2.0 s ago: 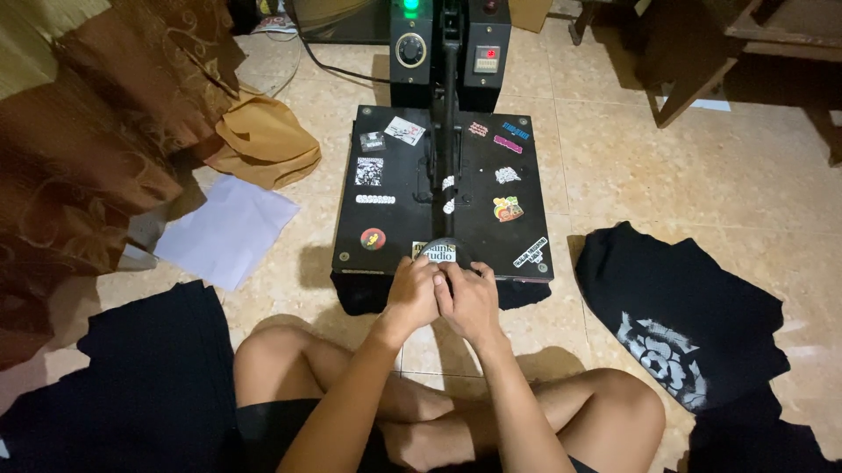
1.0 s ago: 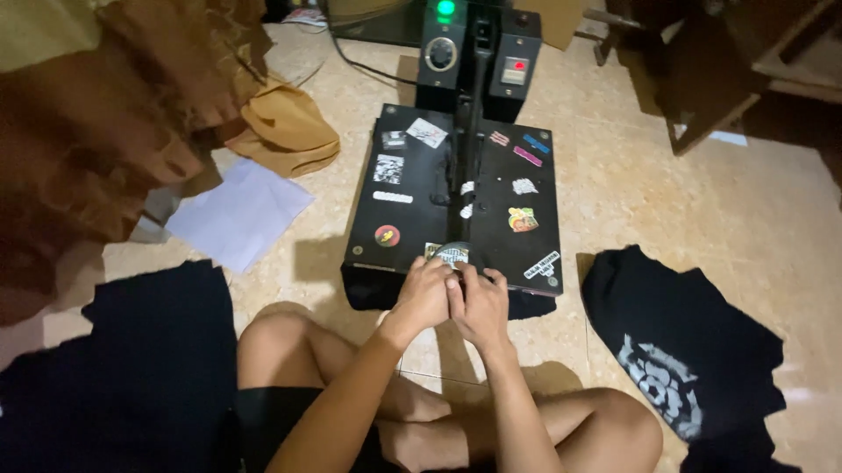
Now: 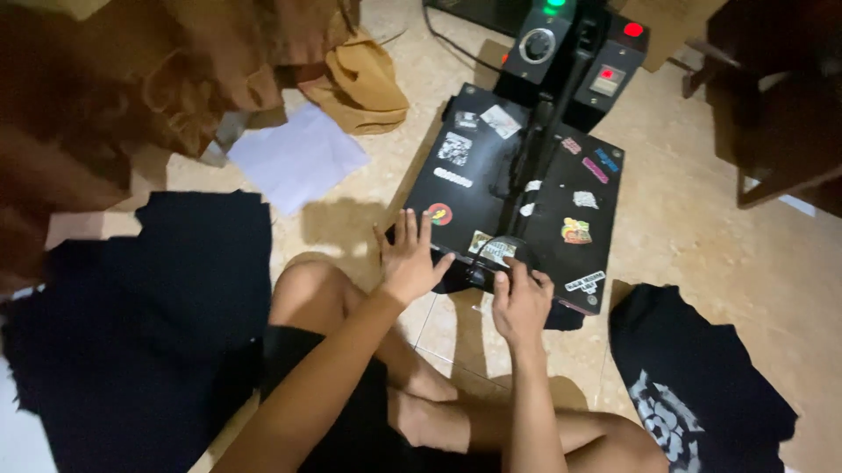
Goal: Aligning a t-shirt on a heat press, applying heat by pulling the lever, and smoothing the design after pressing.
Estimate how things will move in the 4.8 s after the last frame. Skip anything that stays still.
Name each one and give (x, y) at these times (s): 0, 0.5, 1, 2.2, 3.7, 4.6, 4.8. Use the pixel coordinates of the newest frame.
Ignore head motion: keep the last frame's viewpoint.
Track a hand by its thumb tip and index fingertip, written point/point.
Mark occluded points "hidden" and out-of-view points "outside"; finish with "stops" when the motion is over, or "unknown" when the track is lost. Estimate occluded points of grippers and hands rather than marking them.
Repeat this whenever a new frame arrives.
left hand: (451, 257)/(426, 215) (447, 259)/(424, 217) (487, 299)/(510, 254) (484, 296)/(499, 264) (491, 295)/(490, 275) (492, 292)/(488, 279) (531, 234)/(524, 219)
right hand: (501, 273)/(504, 260) (496, 268)/(498, 271) (492, 276)/(494, 270) (503, 285)/(502, 279) (499, 285)/(499, 267) (506, 280)/(502, 266) (547, 242)/(545, 240)

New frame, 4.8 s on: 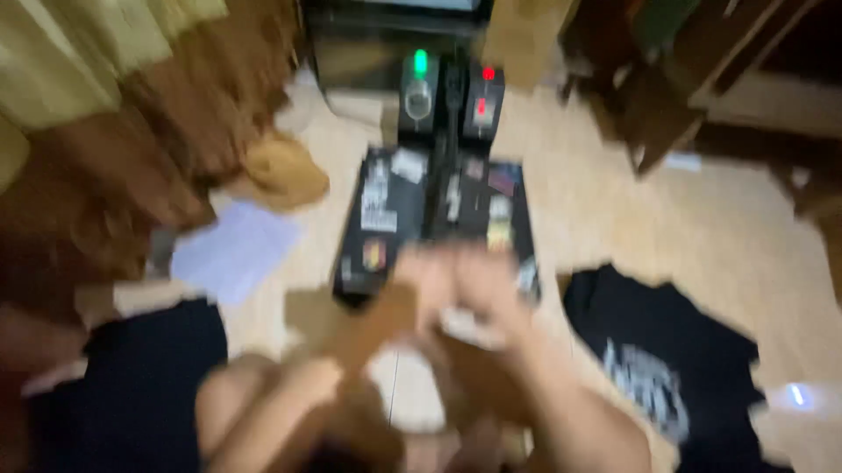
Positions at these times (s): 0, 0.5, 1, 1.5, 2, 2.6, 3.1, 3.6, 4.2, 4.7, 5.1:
heat press lid with lever: (438, 217) (438, 210) (435, 216) (429, 188) (434, 154) (435, 166) (455, 163) stops
black t-shirt with white flower print: (378, 305) (378, 305) (378, 305) (378, 305) (378, 305) (378, 305) (378, 305) (378, 305) (433, 265) (434, 271) (434, 277)
plain black cover cloth: hidden hidden hidden hidden hidden hidden (438, 272) (438, 272) (449, 265) (449, 283) (445, 312)
left hand: (448, 255)/(440, 244) (448, 268)/(441, 252) (446, 204)/(446, 177) (465, 34)/outside outside (502, 33)/outside (450, 281)/(454, 282) (401, 273)/(385, 252) (372, 264)/(341, 254) (368, 284)/(340, 275) (365, 275)/(343, 287)
right hand: (463, 257)/(463, 256) (447, 237)/(453, 230) (464, 170)/(463, 163) outside outside outside (481, 233)/(467, 223) (501, 282)/(520, 269) (510, 277)/(532, 277) (510, 293)/(534, 294) (515, 287)/(533, 302)

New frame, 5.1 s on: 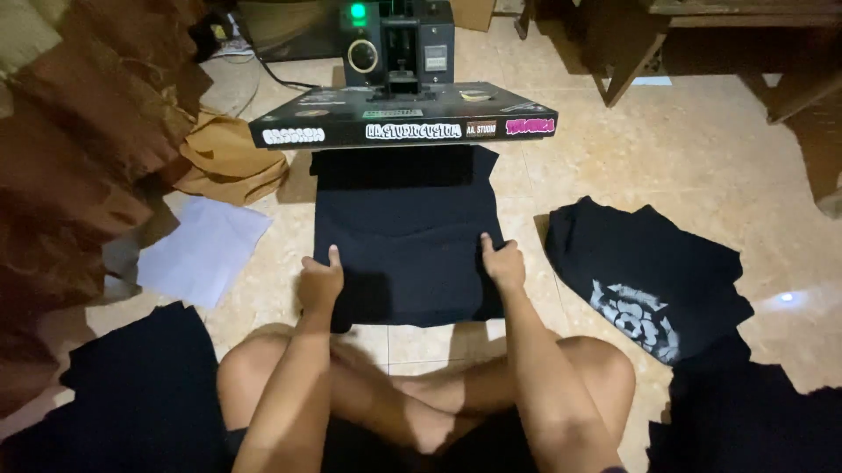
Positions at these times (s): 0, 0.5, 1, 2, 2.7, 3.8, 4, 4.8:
black t-shirt with white flower print: (408, 239) (416, 314) (494, 319) (639, 401) (622, 358) (633, 297) (635, 305) (619, 335)
plain black cover cloth: (410, 273) (424, 315) (492, 331) (608, 410) (594, 377) (621, 335) (631, 332) (614, 350)
left hand: (332, 250)/(313, 265) (342, 231)/(334, 241) (430, 219)/(421, 219) (538, 295)/(521, 289) (540, 324)/(532, 302) (552, 315)/(552, 290) (546, 314)/(545, 283) (546, 321)/(549, 293)
right hand: (486, 235)/(507, 246) (555, 227)/(560, 239) (665, 291)/(662, 303) (707, 451)/(708, 463) (612, 382)/(625, 381) (573, 254)/(570, 246) (569, 259)/(572, 254) (565, 312)/(567, 313)

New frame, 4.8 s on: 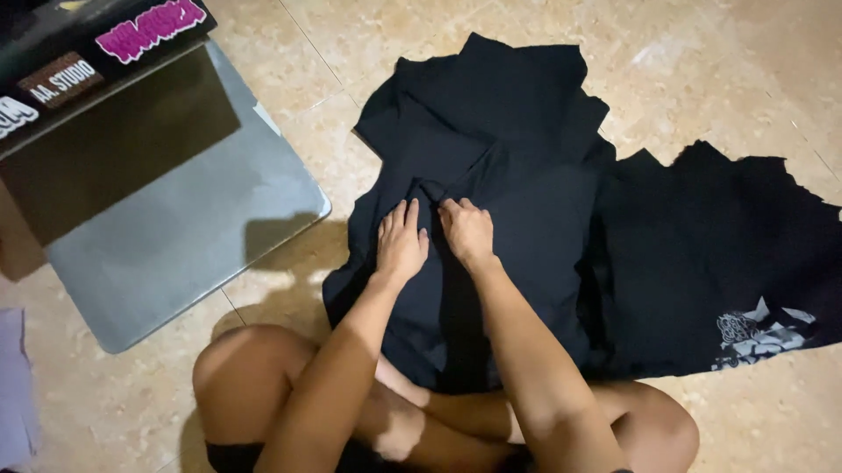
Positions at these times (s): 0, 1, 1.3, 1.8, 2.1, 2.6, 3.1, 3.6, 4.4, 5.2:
black t-shirt with white flower print: (474, 263) (466, 254) (461, 249) (474, 252) (473, 250) (471, 250) (469, 251) (468, 249) (468, 246) (471, 260)
plain black cover cloth: (487, 256) (477, 270) (480, 271) (480, 271) (480, 269) (489, 267) (493, 272) (500, 277) (481, 289) (476, 303)
left hand: (424, 234)/(414, 201) (425, 238)/(414, 213) (427, 236)/(414, 210) (429, 235)/(428, 217) (432, 234)/(435, 220) (424, 237)/(418, 213) (447, 262)/(441, 235) (446, 268)/(442, 237) (440, 265)/(442, 251) (436, 256)/(437, 252)
right hand: (440, 211)/(443, 209) (509, 173)/(507, 167) (498, 203)/(510, 197) (438, 240)/(435, 189) (443, 228)/(441, 220) (461, 255)/(461, 247) (476, 272)/(479, 261) (475, 289)/(479, 278) (480, 248)/(472, 228) (512, 255)/(511, 250)

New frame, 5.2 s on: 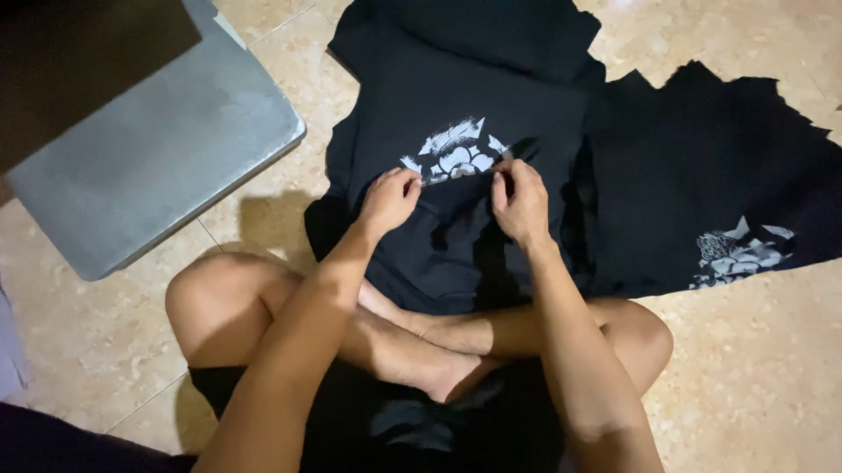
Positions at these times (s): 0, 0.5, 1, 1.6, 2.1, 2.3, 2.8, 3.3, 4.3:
black t-shirt with white flower print: (454, 177) (454, 177) (454, 177) (454, 177) (460, 184) (460, 183) (452, 162) stops
plain black cover cloth: (460, 230) (484, 248) (494, 188) (516, 248) (579, 273) (589, 273) stops
left hand: (419, 182)/(421, 180) (504, 231)/(505, 214) (503, 158)/(496, 137) (434, 187)/(438, 177) (417, 201)/(410, 183) (402, 198)/(384, 172) (399, 186)/(371, 158) (422, 202)/(409, 162) (439, 214)/(433, 178)
right hand: (496, 176)/(495, 171) (487, 176)/(482, 177) (549, 176)/(522, 156) (521, 178)/(513, 176) (558, 265)/(563, 257) (532, 221)/(544, 231) (526, 209)/(549, 212) (446, 186)/(467, 155) (460, 177)/(487, 145)

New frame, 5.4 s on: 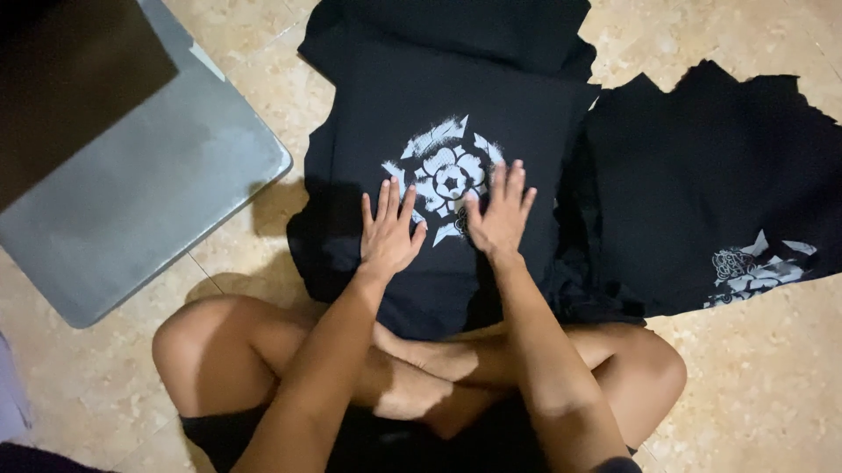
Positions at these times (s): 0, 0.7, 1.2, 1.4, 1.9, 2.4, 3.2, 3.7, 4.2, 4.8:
left hand: (425, 224)/(413, 188) (429, 230)/(421, 194) (415, 225)/(394, 190) (416, 228)/(403, 193) (416, 226)/(398, 192) (416, 225)/(401, 191) (415, 225)/(401, 190) (433, 228)/(421, 188) (438, 235)/(432, 195) (441, 229)/(432, 189)
right hand: (468, 191)/(498, 161) (439, 245)/(454, 205) (486, 222)/(523, 201) (486, 221)/(523, 202) (489, 221)/(523, 202) (488, 222)/(520, 200) (488, 223)/(518, 201) (477, 222)/(504, 191) (450, 228)/(470, 196) (468, 223)/(483, 198)

